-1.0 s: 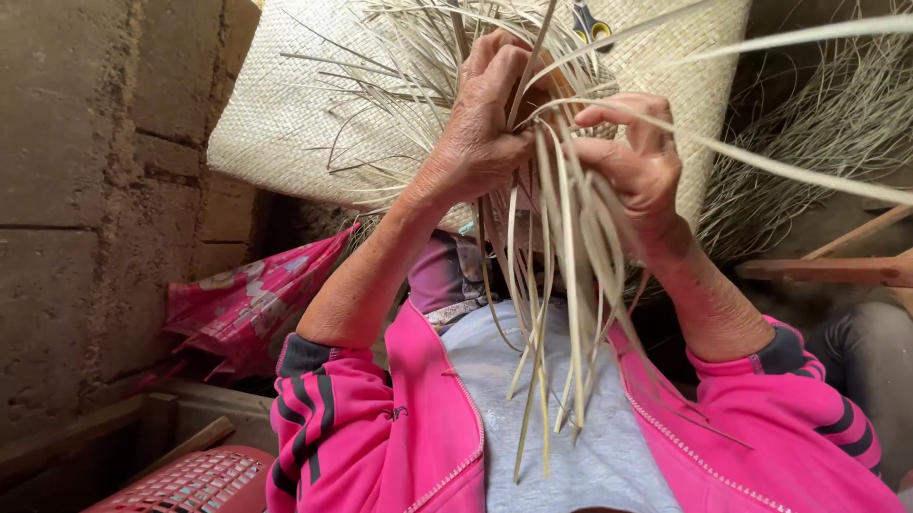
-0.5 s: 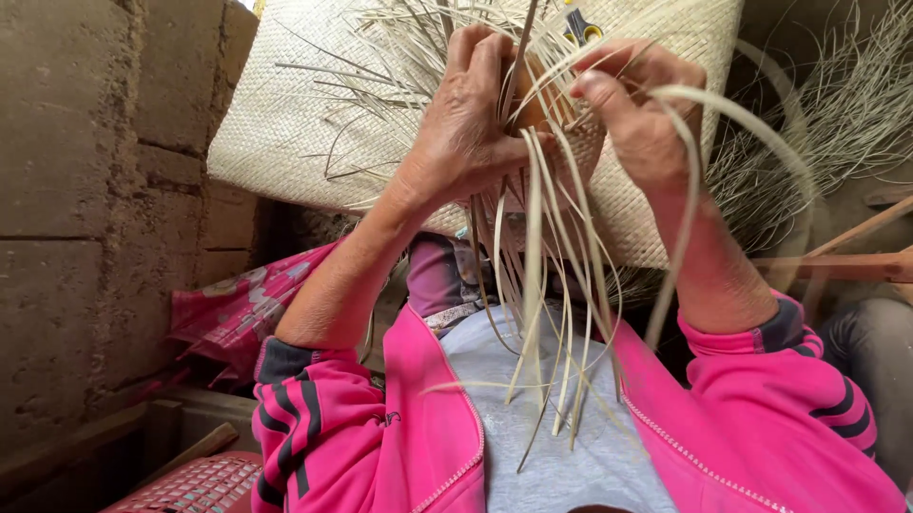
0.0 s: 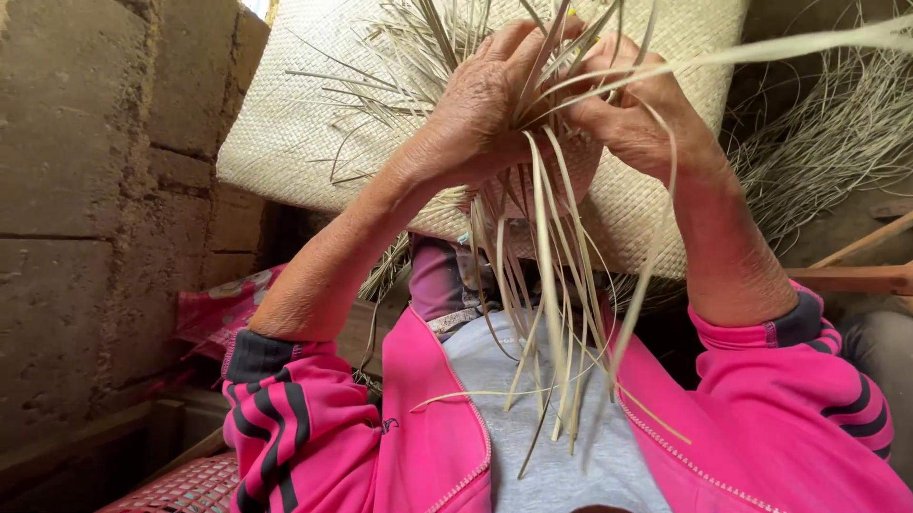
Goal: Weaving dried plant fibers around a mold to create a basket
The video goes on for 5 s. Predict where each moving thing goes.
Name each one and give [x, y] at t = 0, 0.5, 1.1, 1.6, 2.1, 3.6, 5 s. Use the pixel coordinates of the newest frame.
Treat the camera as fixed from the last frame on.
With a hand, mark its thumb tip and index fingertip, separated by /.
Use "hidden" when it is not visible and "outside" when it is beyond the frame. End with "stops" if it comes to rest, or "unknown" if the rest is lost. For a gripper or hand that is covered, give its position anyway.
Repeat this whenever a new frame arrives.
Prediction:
left hand: [551, 127]/[580, 26] [556, 129]/[566, 55] [580, 140]/[544, 75] [566, 133]/[546, 92] [567, 124]/[545, 88] [570, 136]/[538, 84] [567, 137]/[547, 55]
right hand: [567, 107]/[560, 99] [561, 99]/[543, 72] [562, 146]/[571, 123] [563, 109]/[566, 100] [570, 132]/[574, 117] [587, 122]/[599, 131] [551, 80]/[569, 87]

